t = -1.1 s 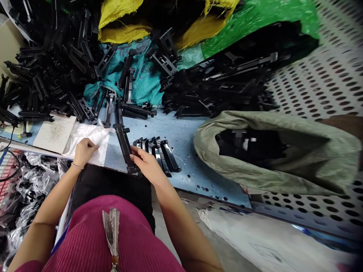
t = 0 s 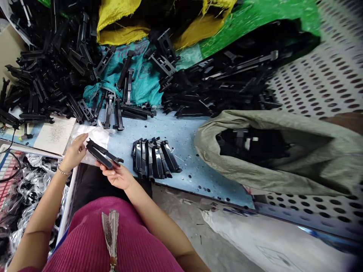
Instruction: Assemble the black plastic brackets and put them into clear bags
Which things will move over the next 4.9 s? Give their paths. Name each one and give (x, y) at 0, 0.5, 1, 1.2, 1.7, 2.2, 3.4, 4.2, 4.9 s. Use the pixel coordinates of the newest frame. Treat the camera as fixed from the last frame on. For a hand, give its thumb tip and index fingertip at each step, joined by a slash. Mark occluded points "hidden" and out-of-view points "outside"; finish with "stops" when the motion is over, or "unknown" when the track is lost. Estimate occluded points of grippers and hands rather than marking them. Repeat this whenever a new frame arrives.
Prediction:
black plastic bracket pair: (103, 155) (64, 174) hidden hidden hidden hidden hidden hidden hidden
black plastic bracket pair: (140, 157) (140, 157) (140, 157) (135, 159) (111, 130) (101, 155) hidden hidden hidden
black plastic bracket pair: (153, 159) (153, 159) (153, 159) (153, 159) (153, 159) (153, 159) (153, 157) (107, 138) (101, 153)
clear plastic bag: (92, 144) (62, 169) hidden hidden hidden hidden hidden hidden hidden
left hand: (86, 149)/(91, 136) (69, 191)/(74, 184) (62, 167)/(59, 175) (99, 152)/(98, 152) (96, 147)/(90, 146) (84, 144)/(87, 135) unknown
right hand: (107, 160)/(101, 161) (112, 169)/(108, 163) (145, 150)/(132, 145) (143, 147)/(128, 146) (108, 142)/(104, 143) (107, 162)/(99, 165) (157, 170)/(162, 167) (106, 147)/(104, 146) (103, 160)/(101, 162)

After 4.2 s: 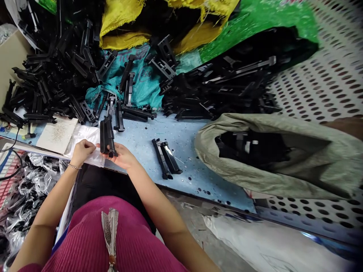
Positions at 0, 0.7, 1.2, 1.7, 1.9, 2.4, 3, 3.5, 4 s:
black plastic bracket pair: (107, 138) (101, 152) hidden hidden hidden hidden hidden hidden hidden
black plastic bracket pair: (167, 158) (167, 158) (167, 158) (153, 153) (127, 153) (105, 132) (104, 151) hidden hidden
left hand: (95, 147)/(92, 147) (95, 165)/(105, 154) (53, 189)/(51, 188) unknown
right hand: (106, 147)/(104, 146) (103, 160)/(101, 162) (146, 157)/(142, 151) (156, 163)/(154, 161) (129, 159)/(126, 154) (103, 140)/(103, 142) (104, 157)/(100, 162) (118, 144)/(116, 140) (122, 123)/(124, 127)

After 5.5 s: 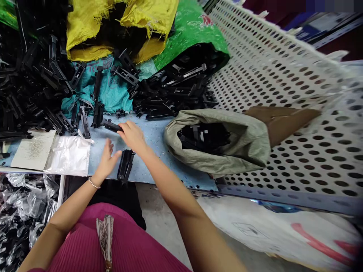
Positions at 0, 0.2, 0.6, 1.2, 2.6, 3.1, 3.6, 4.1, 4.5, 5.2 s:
black plastic bracket: (113, 127) (106, 145) (104, 146) (102, 157) (100, 164) (98, 158) (96, 155) (93, 165) (107, 163) (122, 161)
left hand: (119, 150)/(111, 138) (109, 144)/(101, 132) (108, 153)/(97, 138) (104, 164)/(102, 146) (104, 173)/(101, 152) (103, 165)/(96, 149) (101, 161)/(92, 146) (98, 160)/(96, 151) unknown
right hand: (118, 132)/(115, 130) (110, 151)/(110, 148) (114, 139)/(114, 145) (113, 155)/(114, 164) (112, 162)/(112, 173) (103, 153)/(108, 166) (105, 148)/(103, 160) (101, 157)/(106, 156) (98, 164)/(102, 167) (134, 152)/(134, 148)

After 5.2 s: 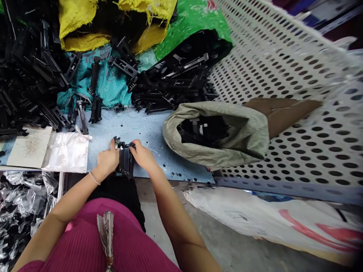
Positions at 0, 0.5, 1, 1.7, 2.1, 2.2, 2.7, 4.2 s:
black plastic bracket: (129, 160) (131, 150) stops
black plastic bracket: (95, 110) (96, 114) (96, 145) (111, 163) stops
black plastic bracket: (82, 117) (82, 117) (82, 117) (80, 117) (85, 142) (88, 144) (84, 146) hidden
left hand: (116, 149)/(110, 141) (96, 138)/(94, 131) (101, 142)/(94, 131) (106, 150)/(106, 146) (82, 133)/(91, 132) (90, 137)/(94, 135) (91, 137)/(94, 135) (108, 144)/(107, 141)
right hand: (132, 148)/(132, 144) (93, 117)/(95, 116) (103, 129)/(104, 140) (81, 119)/(86, 122) (95, 139)/(96, 152) (100, 137)/(102, 146) (93, 161)/(97, 162) (113, 135)/(110, 133)

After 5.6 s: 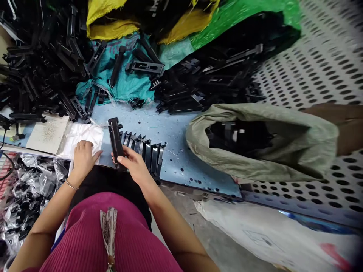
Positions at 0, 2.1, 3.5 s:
black plastic bracket: (132, 144) (108, 144) (94, 132)
left hand: (97, 146)/(94, 144) (33, 185)/(31, 189) (82, 145)/(88, 144)
right hand: (115, 156)/(113, 148) (122, 139)/(116, 133) (97, 143)/(98, 145)

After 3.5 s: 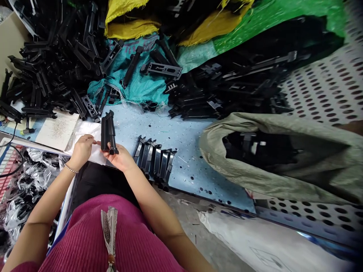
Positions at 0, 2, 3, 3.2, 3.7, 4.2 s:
black plastic bracket: (143, 155) (136, 154) (116, 141) (107, 152) hidden hidden
clear plastic bag: hidden (93, 141) (95, 143) (95, 140) (56, 178) hidden
black plastic bracket pair: (156, 161) (156, 161) (156, 161) (156, 161) (156, 161) (147, 156)
left hand: (90, 144)/(96, 144) (37, 171)/(36, 173) (88, 141)/(94, 138) (88, 145)/(94, 132) (59, 185)/(61, 179) (33, 169)/(32, 176)
right hand: (106, 144)/(108, 146) (136, 158)/(144, 156) (114, 147)/(109, 148) (109, 156)/(102, 160) (120, 166)/(113, 160) (149, 163)/(155, 161)

